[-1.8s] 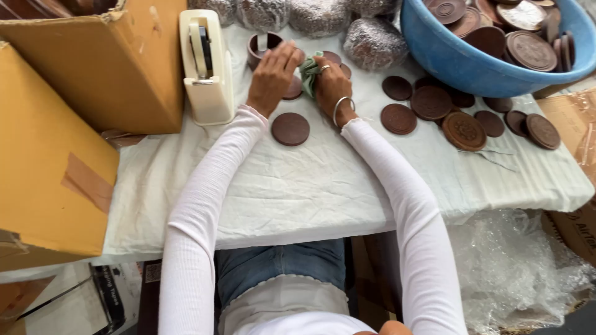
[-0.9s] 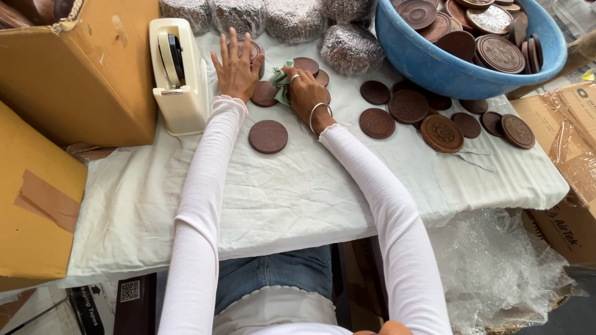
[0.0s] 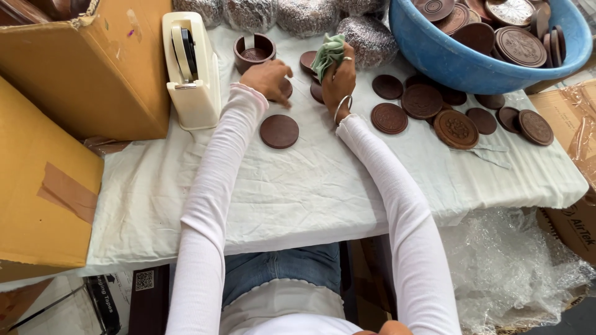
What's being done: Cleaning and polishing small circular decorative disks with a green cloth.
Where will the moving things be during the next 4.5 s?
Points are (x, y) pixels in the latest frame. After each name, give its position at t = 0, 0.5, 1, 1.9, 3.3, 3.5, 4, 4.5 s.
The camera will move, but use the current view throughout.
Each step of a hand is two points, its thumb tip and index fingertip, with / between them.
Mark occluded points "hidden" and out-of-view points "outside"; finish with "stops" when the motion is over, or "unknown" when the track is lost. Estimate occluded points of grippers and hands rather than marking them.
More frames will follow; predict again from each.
green cloth: (328, 54) (320, 57) (303, 64) (296, 66) (300, 74) (292, 68) (298, 75) (299, 73)
brown wooden disk: (281, 89) (277, 97) (286, 74) (288, 79) stops
left hand: (287, 110)/(288, 74) (277, 115)/(281, 82) (283, 79)/(274, 66) (289, 85)/(291, 72) (293, 85)/(288, 73) (291, 83)/(285, 63) (295, 88)/(290, 73) (291, 89)/(287, 75)
right hand: (334, 56)/(339, 41) (328, 59)/(331, 42) (308, 71)/(310, 52) (300, 76)/(295, 49) (306, 73)/(300, 52) (304, 77)/(291, 56) (302, 83)/(297, 51) (303, 73)/(298, 51)

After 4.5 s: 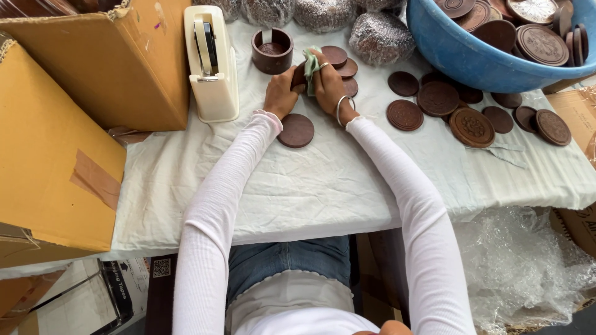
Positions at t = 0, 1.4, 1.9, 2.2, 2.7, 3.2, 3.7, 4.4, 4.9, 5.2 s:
green cloth: (311, 70) (303, 65) (308, 72) (297, 65) (295, 68) (294, 67) (310, 73) (297, 63) (309, 69) (295, 62)
right hand: (315, 70)/(311, 48) (308, 77)/(297, 56) (313, 83)/(310, 51) (305, 84)/(293, 54) (299, 86)/(290, 58) (302, 82)/(290, 59) (313, 76)/(310, 53) (302, 80)/(294, 56) (315, 83)/(310, 49) (306, 79)/(294, 54)

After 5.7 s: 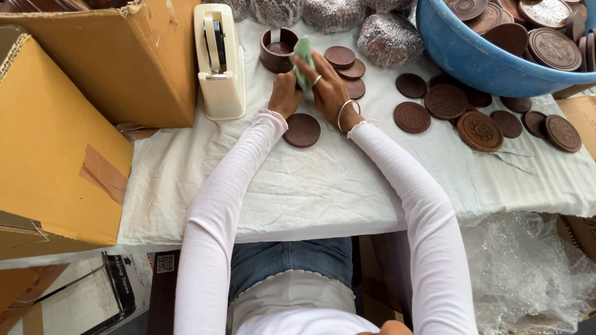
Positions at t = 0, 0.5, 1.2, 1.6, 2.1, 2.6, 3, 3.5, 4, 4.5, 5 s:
green cloth: (303, 61) (297, 66) (299, 69) (304, 79) (306, 81) (306, 84) (314, 73) (316, 71) (318, 66) (308, 79) (319, 65)
brown wooden disk: hidden hidden (307, 65) (309, 68) (310, 68) (313, 67) (310, 83) (309, 84) (301, 81) (305, 89) (307, 76)
left hand: (298, 87)/(302, 74) (304, 88)/(302, 79) (284, 52)/(302, 57) (293, 58)/(299, 55) (298, 60)/(311, 61) (304, 62)/(310, 58) (310, 64)/(308, 79) (309, 66)/(314, 64) (308, 79)/(300, 49) (303, 79)/(293, 50) (304, 67)/(308, 65)
right hand: (310, 79)/(297, 57) (304, 83)/(291, 64) (300, 90)/(300, 81) (309, 91)/(300, 74) (308, 87)/(299, 74) (310, 88)/(306, 63) (321, 75)/(313, 53) (323, 72)/(317, 50) (325, 67)/(322, 45) (311, 79)/(309, 65) (324, 65)/(325, 48)

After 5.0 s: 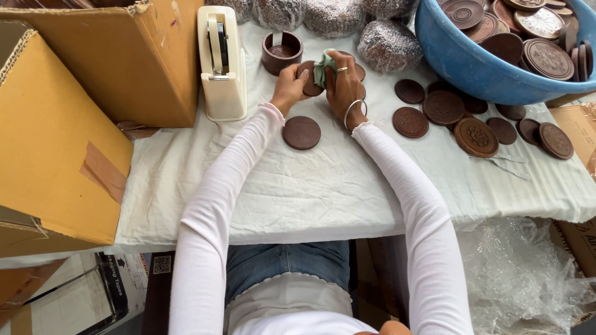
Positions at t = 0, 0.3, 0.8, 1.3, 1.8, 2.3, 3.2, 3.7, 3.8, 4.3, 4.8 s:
green cloth: (323, 68) (307, 86) (311, 75) (316, 71) (315, 69) (310, 69) (301, 75) (299, 77) (302, 71) (304, 75) (307, 70)
brown wooden disk: (310, 78) (304, 70) (306, 67) (309, 78) (310, 82) (305, 81) (306, 65) (304, 65) (306, 66) (309, 68) (303, 86)
left hand: (308, 69)/(312, 67) (293, 64)/(299, 60) (296, 63)/(305, 57) (300, 65)/(310, 61) (302, 66)/(310, 64) (296, 60)/(310, 67) (283, 51)/(303, 56) (276, 48)/(303, 53) (279, 49)/(306, 57) (288, 50)/(311, 58) (283, 52)/(309, 54)
right hand: (328, 68)/(330, 51) (309, 89)/(304, 75) (316, 83)/(310, 67) (321, 75)/(315, 59) (320, 71)/(313, 59) (313, 75)/(303, 61) (303, 90)/(290, 81) (304, 93)/(288, 83) (304, 84)/(293, 73) (305, 88)/(293, 77) (314, 82)/(299, 65)

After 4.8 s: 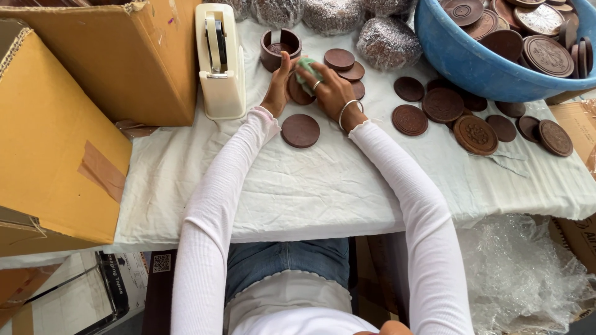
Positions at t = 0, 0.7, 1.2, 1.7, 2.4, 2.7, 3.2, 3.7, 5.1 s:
green cloth: (305, 72) (315, 70) (310, 70) (317, 61) (310, 72) (320, 62) (312, 65) (314, 65) (323, 66)
brown wooden disk: (301, 87) (305, 99) (302, 84) (307, 76) (304, 79) (308, 73) (301, 73) (299, 73) (310, 78)
left hand: (281, 54)/(307, 55) (298, 80)/(293, 54) (298, 71)/(291, 49) (311, 92)/(311, 64) (308, 91)/(312, 65) (300, 84)/(306, 60) (294, 67)/(302, 59) (292, 67)/(301, 59) (306, 88)/(309, 72)
right hand: (312, 83)/(297, 66) (316, 79)/(321, 65) (312, 79)/(312, 69) (320, 73)/(318, 61) (310, 81)/(311, 71) (321, 72)/(322, 60) (312, 78)/(313, 66) (312, 77)/(316, 63) (326, 74)/(323, 60)

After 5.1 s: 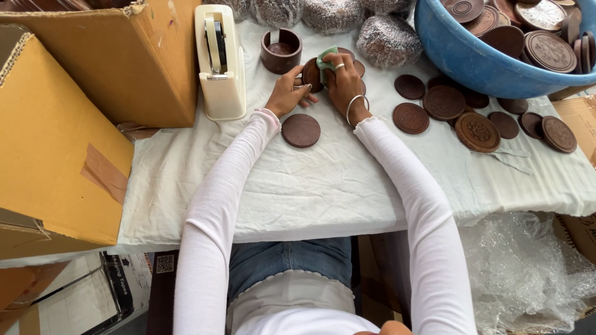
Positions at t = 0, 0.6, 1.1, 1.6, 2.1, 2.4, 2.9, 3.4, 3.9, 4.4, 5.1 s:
green cloth: (326, 63) (313, 68) (314, 66) (315, 68) (314, 69) (313, 70) (315, 70) (320, 71) (316, 66) (309, 83) (310, 83)
left hand: (309, 86)/(312, 69) (307, 88)/(313, 67) (415, 155)/(426, 130) (381, 328)/(486, 303) (370, 323)/(478, 299) (368, 324)/(485, 305) (368, 330)/(487, 302) (395, 111)/(401, 91) (310, 88)/(303, 78) (310, 90)/(301, 78) (310, 94)/(306, 74)
right hand: (329, 71)/(326, 57) (315, 83)/(304, 64) (323, 77)/(308, 55) (324, 79)/(308, 56) (320, 79)/(307, 56) (320, 80)/(306, 58) (322, 81)/(309, 57) (333, 73)/(330, 53) (320, 76)/(323, 61) (317, 92)/(304, 82) (315, 92)/(302, 86)

